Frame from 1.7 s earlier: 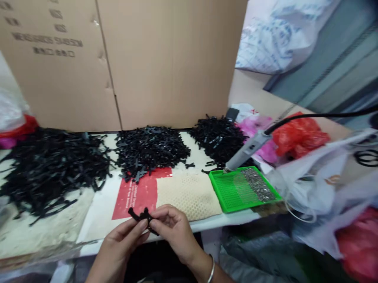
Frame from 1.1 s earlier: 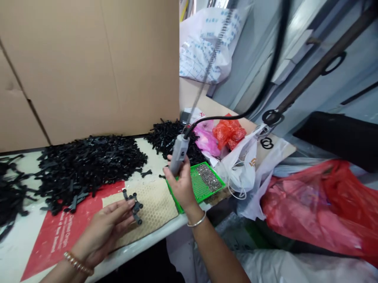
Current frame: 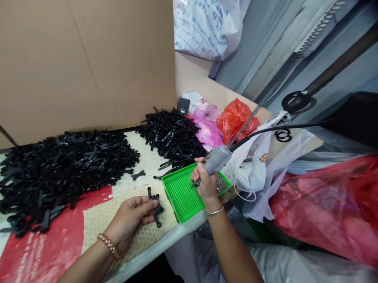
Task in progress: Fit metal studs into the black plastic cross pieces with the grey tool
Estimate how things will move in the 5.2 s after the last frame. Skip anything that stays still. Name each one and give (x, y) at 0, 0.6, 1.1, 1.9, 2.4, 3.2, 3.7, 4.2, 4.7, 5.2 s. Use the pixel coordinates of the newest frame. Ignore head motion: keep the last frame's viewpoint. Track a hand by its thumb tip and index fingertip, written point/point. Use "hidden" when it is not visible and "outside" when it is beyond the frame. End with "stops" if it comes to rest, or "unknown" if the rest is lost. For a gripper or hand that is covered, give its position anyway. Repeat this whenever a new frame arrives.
grey corded electric screwdriver: (212, 164) (213, 164) (212, 164) (187, 165) (186, 166) (183, 169) (171, 169) (217, 163) (215, 168) (216, 167)
right hand: (199, 163)/(197, 161) (198, 164)/(198, 162) (197, 165)/(197, 163) (172, 165)/(169, 162) (170, 165)/(169, 162) (166, 169)/(165, 164) (154, 176)/(156, 174) (199, 165)/(198, 158) (201, 168)/(201, 164) (202, 168)/(201, 164)

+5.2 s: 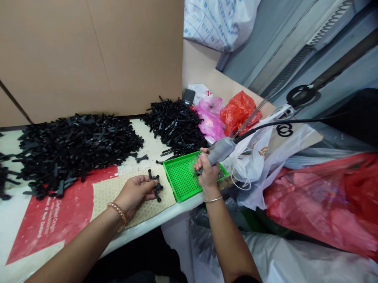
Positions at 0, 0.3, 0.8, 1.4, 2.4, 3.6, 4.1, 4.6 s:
grey corded electric screwdriver: (216, 153) (215, 153) (225, 152) (188, 157) (190, 158) (175, 163) (218, 155) (215, 155)
right hand: (202, 153)/(202, 151) (201, 153)/(201, 152) (207, 151)/(203, 147) (170, 159)/(169, 154) (171, 161)/(170, 156) (158, 170)/(157, 163) (205, 154)/(204, 150) (202, 155)/(202, 152)

